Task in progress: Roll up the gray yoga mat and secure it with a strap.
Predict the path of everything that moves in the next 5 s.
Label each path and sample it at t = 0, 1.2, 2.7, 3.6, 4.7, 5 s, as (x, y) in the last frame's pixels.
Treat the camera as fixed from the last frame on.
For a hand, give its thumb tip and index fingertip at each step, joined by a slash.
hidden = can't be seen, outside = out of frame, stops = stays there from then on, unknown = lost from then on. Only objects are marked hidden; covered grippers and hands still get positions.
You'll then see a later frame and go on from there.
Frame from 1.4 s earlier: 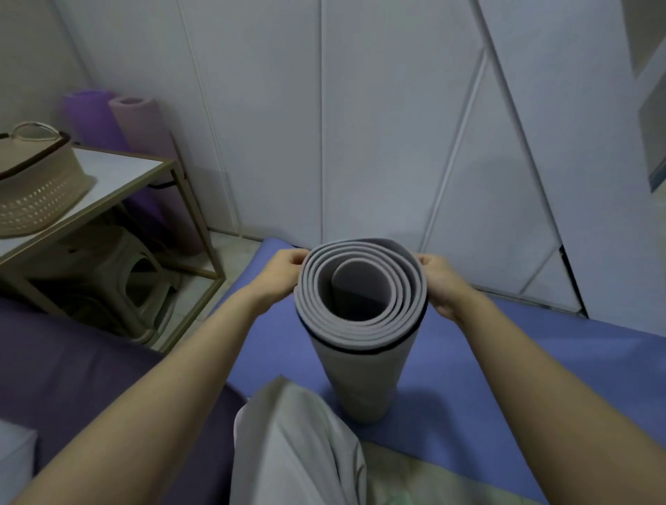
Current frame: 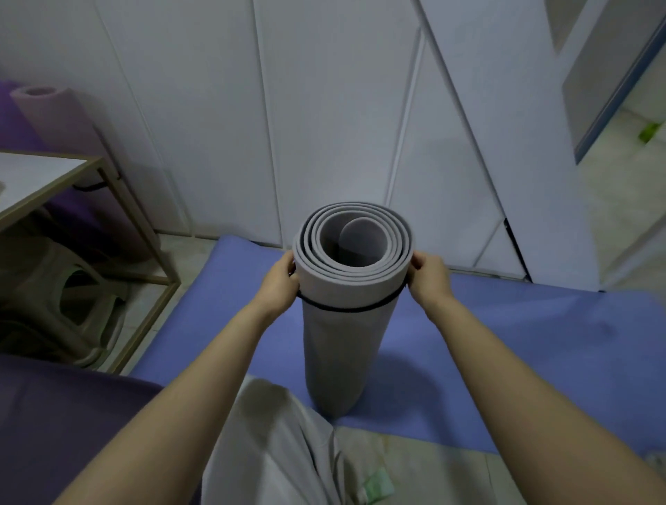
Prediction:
gray yoga mat: (347, 312) (349, 319) (352, 323) (350, 292) (338, 286) (334, 290)
black elastic strap: (349, 309) (348, 328) (353, 353) (348, 321) (342, 295) (337, 305)
left hand: (303, 265)/(312, 248) (380, 230)/(389, 204) (308, 295)/(317, 281) (309, 245)/(319, 252) (293, 275)/(287, 283) (285, 277)/(287, 284)
right hand: (408, 267)/(402, 274) (396, 253)/(386, 266) (406, 285)/(402, 290) (396, 264)/(381, 262) (379, 282)/(366, 285) (377, 278)/(366, 284)

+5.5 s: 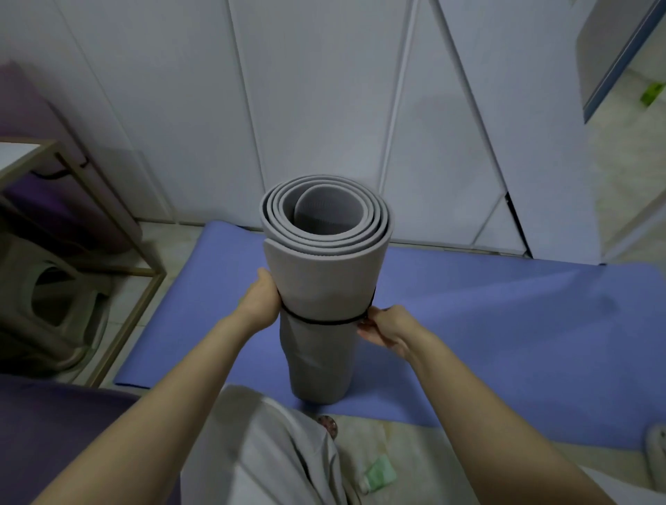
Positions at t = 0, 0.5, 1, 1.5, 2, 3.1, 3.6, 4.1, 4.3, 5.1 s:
gray yoga mat: (325, 286) (325, 285) (346, 286) (347, 288) (335, 286) (347, 286) (348, 290) (345, 290) (346, 289) (343, 300)
black elastic strap: (325, 322) (326, 324) (344, 325) (342, 339) (332, 347) (343, 341) (343, 366) (341, 369) (343, 358) (182, 220)
left hand: (272, 280)/(271, 285) (279, 282)/(283, 288) (298, 297)/(293, 286) (296, 271)/(304, 282) (283, 309)/(284, 308) (298, 294)/(301, 297) (297, 327)/(297, 333) (300, 340)/(314, 341) (306, 347)/(314, 348) (292, 299)/(292, 289)
right hand: (363, 311)/(360, 322) (371, 297)/(360, 311) (394, 292)/(382, 299) (384, 290)/(377, 304) (377, 310)/(375, 320) (386, 303)/(379, 316) (386, 337)/(387, 347) (381, 348)/(371, 355) (378, 349)/(372, 347) (396, 303)/(407, 243)

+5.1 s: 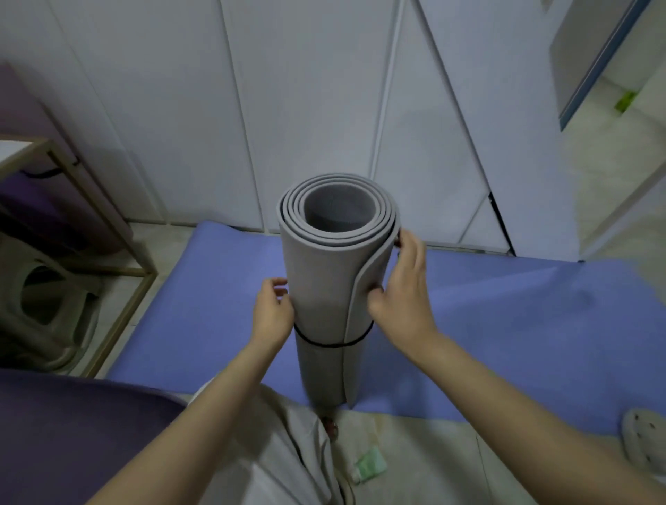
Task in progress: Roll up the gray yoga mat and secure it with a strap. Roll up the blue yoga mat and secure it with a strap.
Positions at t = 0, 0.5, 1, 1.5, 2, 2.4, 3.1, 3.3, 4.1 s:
gray yoga mat: (334, 288) (314, 301) (326, 225) (235, 75) (52, 7) outside outside outside (105, 164)
left hand: (285, 290)/(285, 281) (303, 207)/(295, 199) (274, 139)/(282, 151) (213, 114)/(193, 69) (17, 147)/(16, 136) outside (20, 151)/(15, 143) (23, 154)/(16, 143) (120, 245)/(130, 229)
right hand: (383, 289)/(393, 233) (350, 277)/(349, 235) (321, 206)/(335, 162) (243, 115)/(244, 85) (103, 63)/(96, 36) (55, 45)/(48, 23) (57, 87)/(49, 81) (44, 85)/(25, 71) (171, 191)/(158, 182)

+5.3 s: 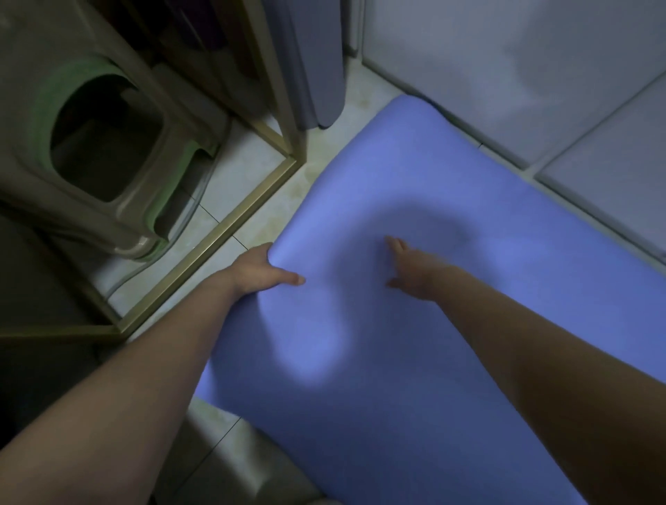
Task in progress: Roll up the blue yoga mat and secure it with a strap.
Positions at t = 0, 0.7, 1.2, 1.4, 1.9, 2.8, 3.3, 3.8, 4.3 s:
blue yoga mat: (411, 323) (501, 386) outside outside hidden hidden hidden hidden hidden
left hand: (307, 283)/(295, 258) (328, 335)/(385, 329) (637, 465)/(640, 368) outside unknown
right hand: (385, 279)/(387, 230) (527, 248)/(495, 170) outside outside unknown

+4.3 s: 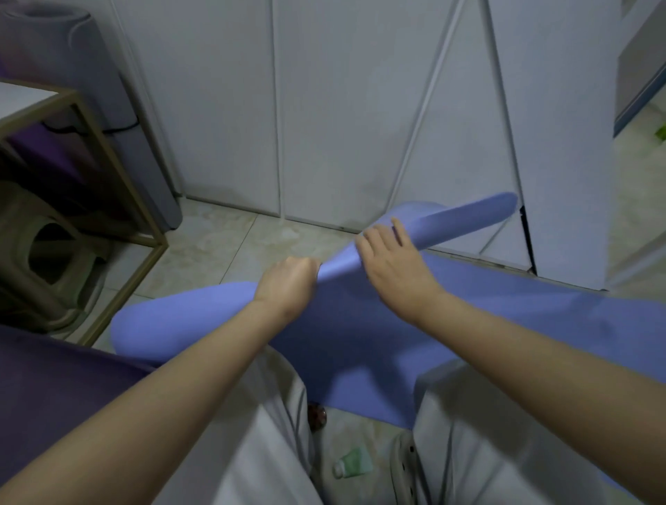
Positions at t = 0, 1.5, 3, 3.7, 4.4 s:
blue yoga mat: (354, 318) (359, 336) (365, 316) (369, 319) (374, 316)
left hand: (297, 274)/(305, 277) (317, 332)/(309, 311) (299, 303)/(311, 292) (320, 297)/(328, 281) (331, 296)/(339, 279)
right hand: (377, 261)/(372, 252) (348, 308)/(379, 295) (378, 283)/(367, 263) (393, 292)/(386, 284) (401, 284)/(393, 269)

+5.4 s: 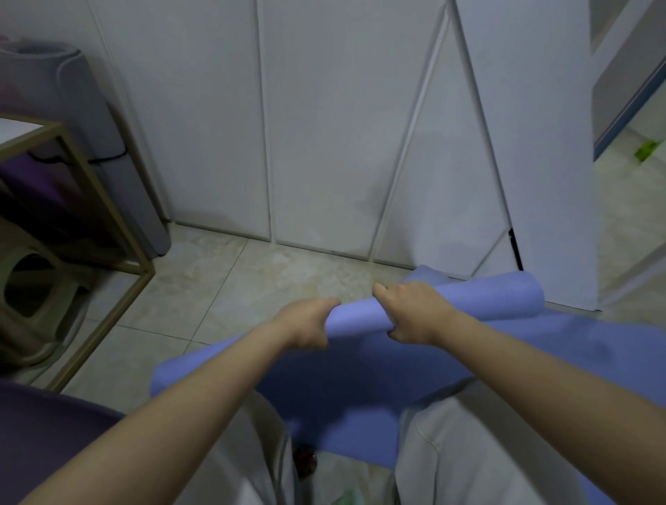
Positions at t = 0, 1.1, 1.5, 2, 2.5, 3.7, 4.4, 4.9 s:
blue yoga mat: (364, 349) (375, 354) (377, 353) (395, 357) (417, 363) (455, 400) (449, 404) (466, 413)
left hand: (324, 337)/(335, 316) (337, 340)/(345, 314) (341, 349)/(346, 322) (362, 357)/(367, 322) (380, 361)/(377, 323) (403, 403)/(409, 358) (402, 396)/(397, 353) (403, 417)/(402, 360)
right hand: (390, 319)/(383, 299) (395, 330)/(390, 313) (395, 339)/(389, 315) (410, 339)/(408, 310) (425, 352)/(417, 313) (441, 383)/(424, 337) (443, 397)/(431, 357) (442, 402)/(431, 354)

